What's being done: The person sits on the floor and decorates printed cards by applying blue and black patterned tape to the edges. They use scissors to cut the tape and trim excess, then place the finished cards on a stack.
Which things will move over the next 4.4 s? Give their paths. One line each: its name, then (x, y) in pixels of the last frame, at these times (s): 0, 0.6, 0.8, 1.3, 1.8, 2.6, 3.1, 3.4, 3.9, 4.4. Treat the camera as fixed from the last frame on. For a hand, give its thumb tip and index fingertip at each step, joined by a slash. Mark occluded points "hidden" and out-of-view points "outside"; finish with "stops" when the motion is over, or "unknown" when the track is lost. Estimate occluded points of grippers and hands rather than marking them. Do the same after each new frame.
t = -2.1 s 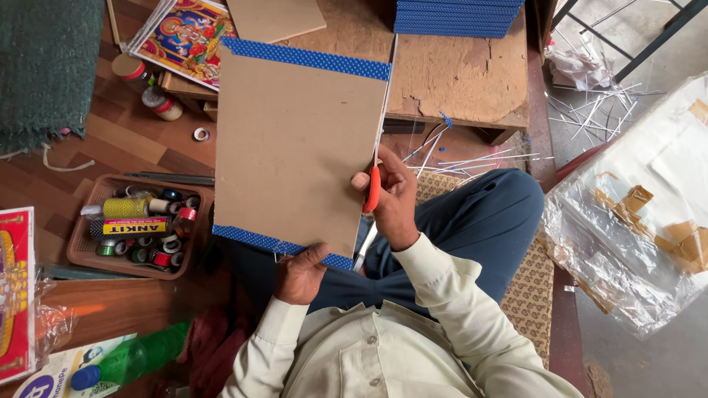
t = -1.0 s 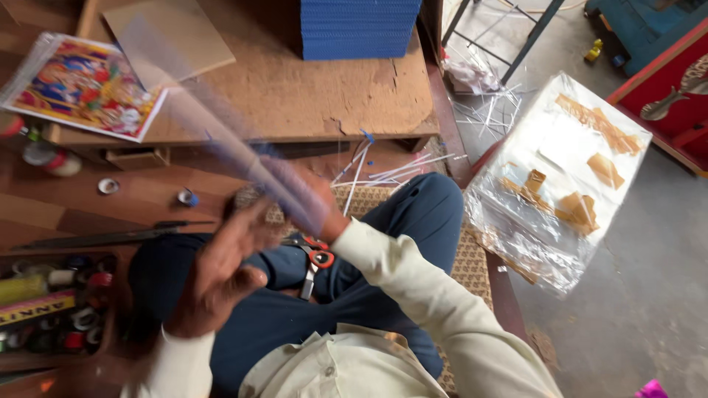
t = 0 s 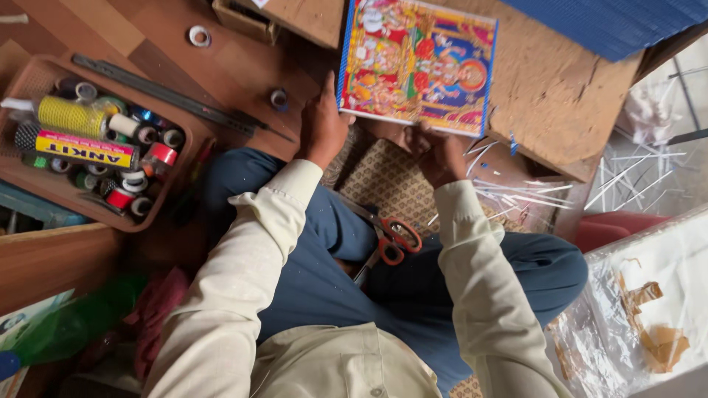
deity picture card with blue taped edges: (418, 64) (419, 89) stops
roll of blue dotted tape: (280, 99) (280, 99) (280, 99) (301, 118) (376, 178) (367, 165) (340, 156) (327, 150) (317, 135) (316, 127)
left hand: (352, 114)/(333, 73) (321, 101)/(305, 79) (271, 104)/(268, 97) (302, 119)/(300, 111) (365, 190)/(369, 179) (385, 181)/(372, 175) (370, 167)/(343, 161) (352, 158)/(319, 157) (343, 140)/(323, 141) (343, 131)/(326, 127)
right hand: (424, 117)/(416, 113) (446, 147)/(448, 140) (497, 163)/(489, 169) (404, 172)/(402, 162) (396, 179)/(388, 175) (430, 163)/(432, 162) (473, 156)/(472, 161) (477, 155)/(476, 162) (481, 152)/(478, 156) (480, 146)/(482, 145)

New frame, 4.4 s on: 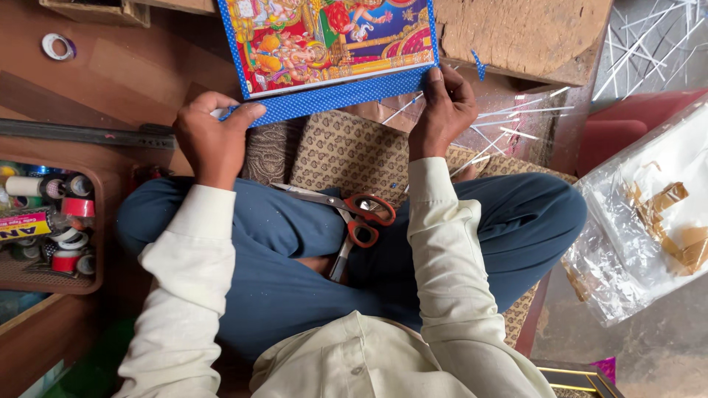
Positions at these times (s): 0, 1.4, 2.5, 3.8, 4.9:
roll of blue dotted tape: (225, 114) (221, 103) (230, 103) (237, 112) (253, 121)
left hand: (261, 108)/(239, 109) (250, 97)/(241, 91) (259, 101)/(246, 93) (261, 96)/(253, 99) (280, 98)/(277, 95)
right hand: (439, 70)/(441, 67) (442, 63)/(438, 73) (444, 52)/(444, 66) (333, 127)/(321, 78) (365, 228)/(359, 201)

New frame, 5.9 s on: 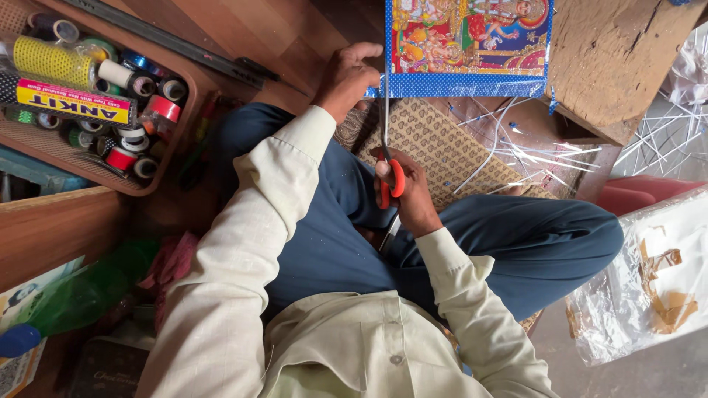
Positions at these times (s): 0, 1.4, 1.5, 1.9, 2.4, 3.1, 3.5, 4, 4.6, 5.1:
deity picture card with blue taped edges: (469, 35) (481, 32) (494, 41) (548, 99) (631, 37) outside outside outside outside outside
orange-handled scissors: (387, 155) (401, 180) (407, 177) stops
roll of blue dotted tape: (365, 84) (294, 69) stops
left hand: (377, 77)/(381, 51) (400, 41)/(397, 45) (417, 64)/(423, 67) (484, 162)/(486, 169) outside outside outside outside outside outside
right hand: (379, 164)/(372, 154) (398, 178)/(409, 157) (407, 173)/(420, 150) (515, 155)/(493, 164) (685, 101)/(699, 88) outside/(684, 12) (701, 2)/(683, 34) outside/(672, 19) outside outside

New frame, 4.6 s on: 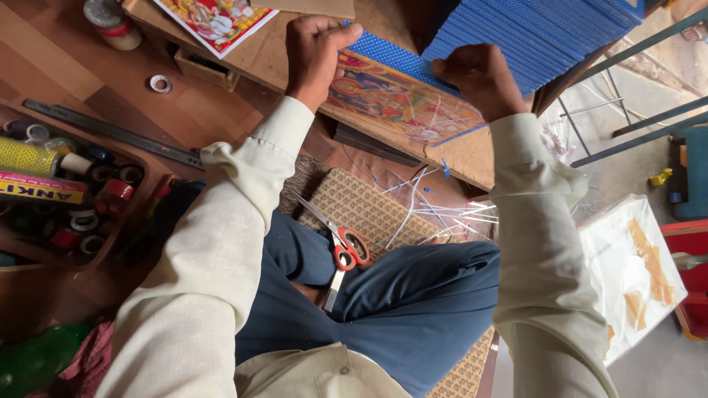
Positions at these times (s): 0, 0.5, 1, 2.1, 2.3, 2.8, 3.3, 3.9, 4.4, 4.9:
deity picture card with blue taped edges: (404, 91) (399, 96) (402, 99) (399, 92) (404, 91) (423, 78) (380, 84) (377, 88) (380, 87) (385, 80)
left hand: (354, 27)/(350, 43) (342, 25)/(338, 27) (418, 77)/(422, 74) (362, 40)/(352, 29) (364, 38)/(354, 24) (414, 22)/(401, 18) (489, 104)/(494, 78) (486, 100)/(494, 87) (486, 100)/(507, 67) (499, 101)/(511, 87)
right hand: (431, 63)/(445, 65) (432, 68)/(438, 78) (444, 73)/(443, 70) (483, 96)/(487, 93) (481, 97)/(488, 95) (499, 102)/(507, 97) (504, 108)/(495, 93) (510, 105)/(498, 94) (509, 100)/(492, 94) (462, 143)/(452, 144)

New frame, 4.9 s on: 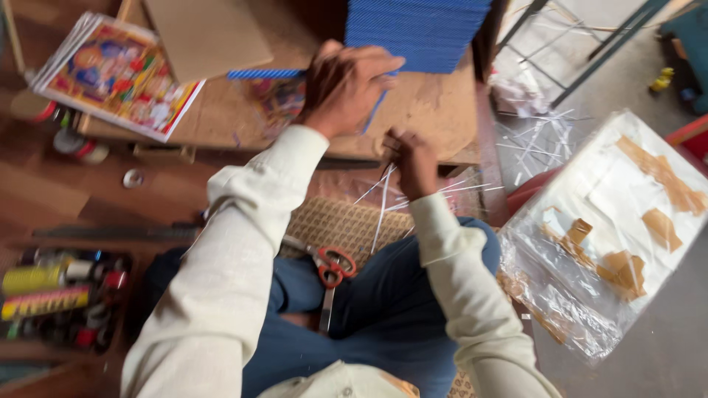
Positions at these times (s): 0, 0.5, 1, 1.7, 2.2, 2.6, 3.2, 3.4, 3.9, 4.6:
deity picture card with blue taped edges: (310, 99) (299, 89) (327, 113) (306, 121) (328, 121) (306, 137) (311, 125) stops
left hand: (391, 80)/(396, 63) (390, 68)/(383, 70) outside (228, 48)/(232, 47) (259, 134)/(265, 136) (265, 167)/(270, 169) (280, 177)/(287, 181) (297, 188)/(302, 200) (138, 289)/(113, 289) (111, 252)/(55, 263)
right hand: (399, 128)/(391, 132) (387, 136)/(379, 136) (426, 120)/(416, 122) (394, 132)/(381, 137) (399, 135)/(393, 148) (365, 163)/(359, 168) (358, 165)/(354, 169) (346, 177)/(346, 178) (344, 206)/(344, 206) (341, 205)/(343, 204)

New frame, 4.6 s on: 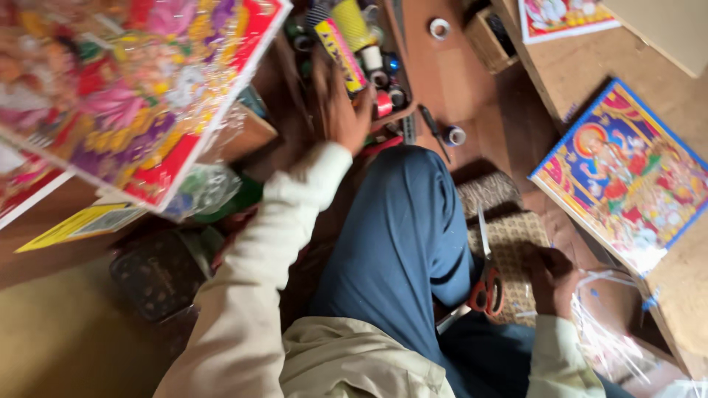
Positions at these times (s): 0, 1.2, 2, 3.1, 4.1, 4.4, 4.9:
plastic ANKIT pack of yellow tape rolls: (347, 42) hidden (606, 238) (590, 250) (587, 242) (590, 244) (558, 228)
right hand: (531, 251)/(529, 249) (528, 247)/(526, 246) (611, 253)/(603, 232) (626, 271)/(621, 272) (598, 256)/(610, 253) (601, 258)/(617, 275) (571, 230)/(582, 236)

